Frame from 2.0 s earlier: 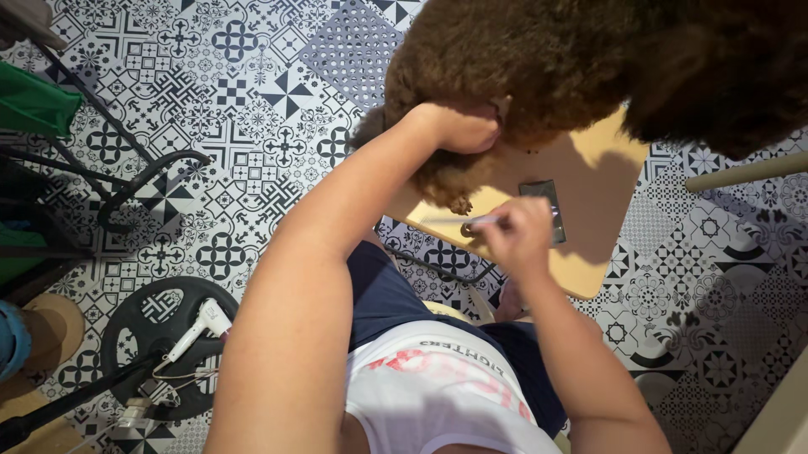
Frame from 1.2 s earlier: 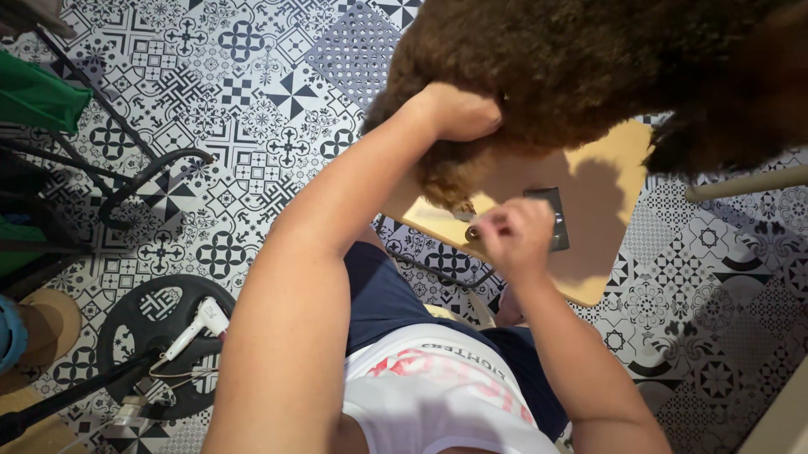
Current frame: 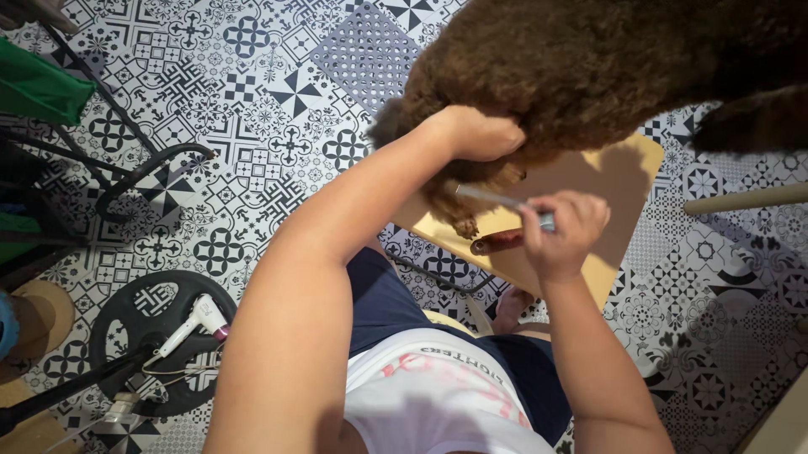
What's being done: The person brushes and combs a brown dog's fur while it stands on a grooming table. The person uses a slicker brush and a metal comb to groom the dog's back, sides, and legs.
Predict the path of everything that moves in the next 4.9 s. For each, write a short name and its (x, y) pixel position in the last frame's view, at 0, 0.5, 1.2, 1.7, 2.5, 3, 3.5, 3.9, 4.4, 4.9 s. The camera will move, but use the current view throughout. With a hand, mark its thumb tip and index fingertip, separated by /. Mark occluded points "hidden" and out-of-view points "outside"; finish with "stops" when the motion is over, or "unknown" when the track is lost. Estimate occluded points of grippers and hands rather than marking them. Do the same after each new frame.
metal grooming comb: (499, 201) (500, 192) (499, 195) (493, 159) (497, 165) (481, 208) (460, 219) (475, 165) (476, 206) (472, 183)
left hand: (509, 142)/(498, 142) (500, 130)/(485, 134) (495, 122)/(475, 129) (490, 118)/(480, 120) (498, 126)/(481, 128) (504, 125)/(493, 126) (503, 119)/(498, 117) (502, 124)/(492, 124) (519, 131)/(521, 115) (514, 129)/(519, 118)
right hand: (522, 204)/(534, 209) (514, 199)/(528, 198) (514, 204)/(527, 204) (512, 166)/(533, 168) (520, 175)/(533, 175) (502, 203)/(518, 203) (471, 221)/(483, 219) (490, 172)/(505, 170) (500, 207)/(513, 208) (489, 193)/(501, 189)

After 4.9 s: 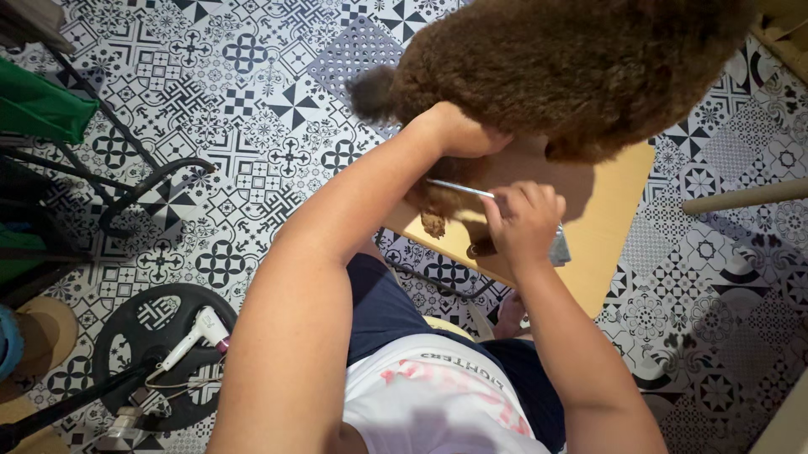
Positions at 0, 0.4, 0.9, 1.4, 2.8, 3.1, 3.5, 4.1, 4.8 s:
metal grooming comb: (467, 189) (482, 166) (465, 218) (485, 164) (474, 140) (434, 195) (452, 155) (460, 150) (457, 161)
left hand: (507, 136)/(512, 126) (506, 139)/(516, 126) (506, 132)/(496, 130) (444, 162)/(396, 124) (445, 183)/(433, 155) (440, 186)/(424, 152) (439, 187)/(429, 156) (437, 190)/(433, 162) (438, 194)/(430, 160)
right hand: (484, 198)/(495, 195) (502, 175)/(511, 173) (489, 225)/(498, 225) (508, 180)/(517, 177) (500, 161)/(510, 155) (467, 198)/(472, 194) (478, 167)/(483, 162) (484, 164)/(493, 165) (482, 175)/(489, 172)

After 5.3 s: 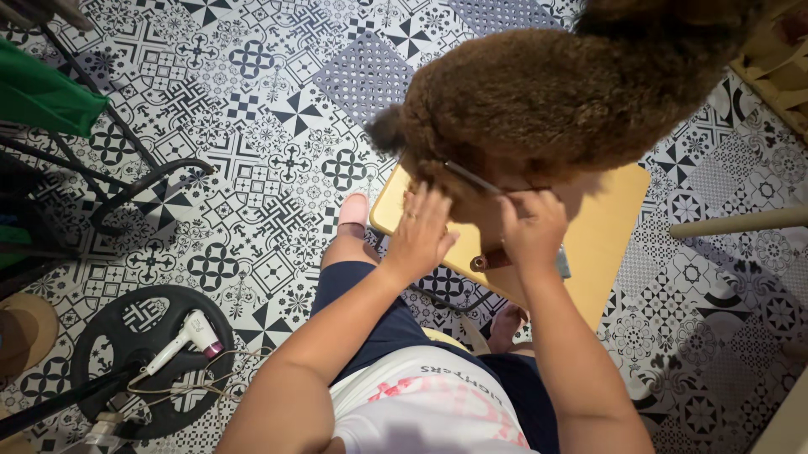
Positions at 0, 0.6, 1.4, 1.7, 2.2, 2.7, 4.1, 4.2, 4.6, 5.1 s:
metal grooming comb: (480, 182) (500, 192) (457, 195) (451, 205) (491, 222) (486, 208) (499, 206) (487, 206) (464, 177) (460, 176)
left hand: (456, 235)/(444, 199) (445, 207)/(452, 196) (495, 156)/(482, 150) (497, 148)/(483, 144) (419, 165)/(418, 159) (416, 180)/(415, 171) (454, 177)/(478, 166) (457, 167)/(481, 158) (476, 162)/(478, 148) (479, 157)/(470, 155)
right hand: (503, 198)/(510, 195) (520, 205)/(528, 203) (479, 209)/(481, 200) (478, 220)/(480, 213) (511, 234)/(516, 223) (505, 222)/(510, 214) (519, 219)/(524, 211) (509, 218)/(515, 210) (488, 190)/(490, 184) (484, 190)/(485, 183)

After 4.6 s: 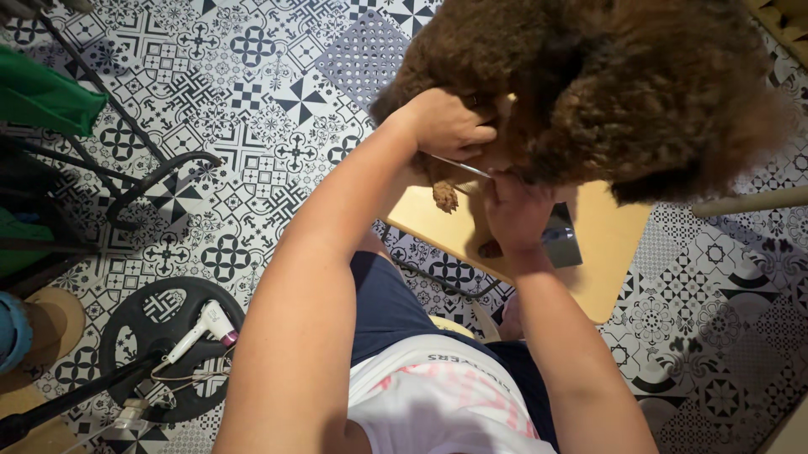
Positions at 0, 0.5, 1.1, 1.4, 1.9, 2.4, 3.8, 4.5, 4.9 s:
metal grooming comb: (465, 166) (459, 165) (455, 171) (456, 189) (463, 172) (470, 164) (465, 171) (473, 164) (455, 200)
left hand: (477, 149)/(479, 134) (480, 145)/(471, 142) (483, 141)/(474, 143) (485, 142)/(478, 144) (485, 143)/(477, 143) (486, 142)/(481, 142) (491, 136)/(491, 134) (494, 134)/(489, 136) (496, 129)/(494, 128)
right hand: (490, 179)/(492, 173) (485, 180)/(486, 173) (479, 177)/(483, 173) (482, 198)/(485, 193) (484, 181)/(489, 177) (492, 181)/(494, 176) (486, 180)/(489, 176) (497, 175)/(500, 171) (481, 205)/(485, 202)

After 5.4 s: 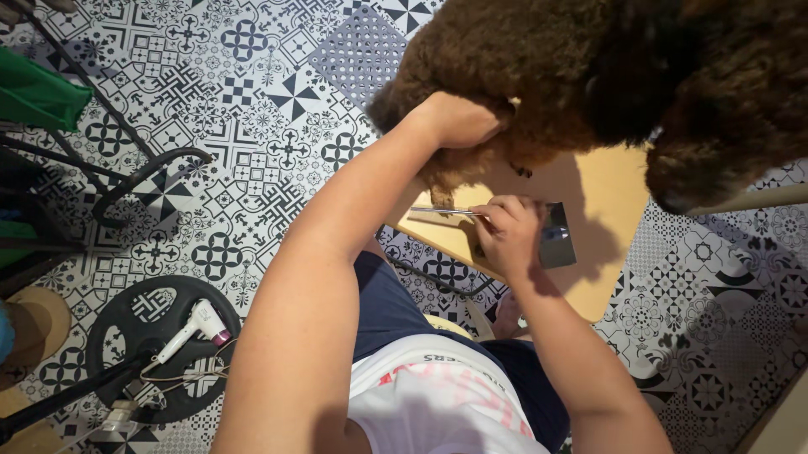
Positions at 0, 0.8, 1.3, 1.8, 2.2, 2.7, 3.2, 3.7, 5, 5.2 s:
metal grooming comb: (449, 211) (483, 214) (463, 169) (453, 192) (446, 200) (465, 171) (468, 162) (471, 167) (454, 201) (465, 179)
left hand: (498, 124)/(496, 126) (476, 159)/(486, 136) (490, 130)/(480, 134) (502, 130)/(489, 132) (503, 126)/(495, 128) (509, 128)/(502, 127) (504, 130)/(496, 132) (511, 133)/(504, 127) (503, 136)/(505, 125) (500, 137)/(500, 126)
right hand: (482, 210)/(484, 208) (504, 229)/(494, 207) (482, 187)/(479, 169) (483, 207)/(477, 189) (480, 205)/(472, 190) (487, 191)/(485, 174) (486, 191)/(480, 173) (490, 192)/(489, 174) (487, 202)/(484, 187) (498, 196)/(494, 181)

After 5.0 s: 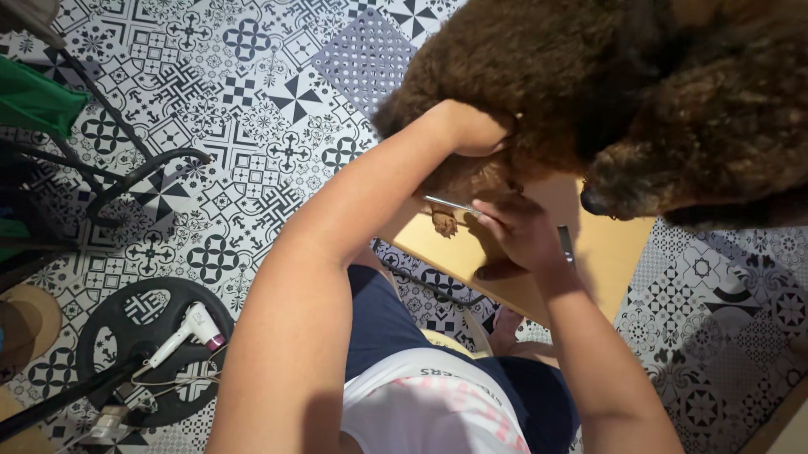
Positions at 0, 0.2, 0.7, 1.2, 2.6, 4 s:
metal grooming comb: (457, 207) (469, 185) (472, 173) (460, 202) (476, 179) (471, 188)
left hand: (508, 142)/(509, 131) (504, 143)/(504, 131) (502, 143)/(494, 137) (508, 143)/(503, 135) (489, 163)/(466, 152) (501, 140)/(495, 139)

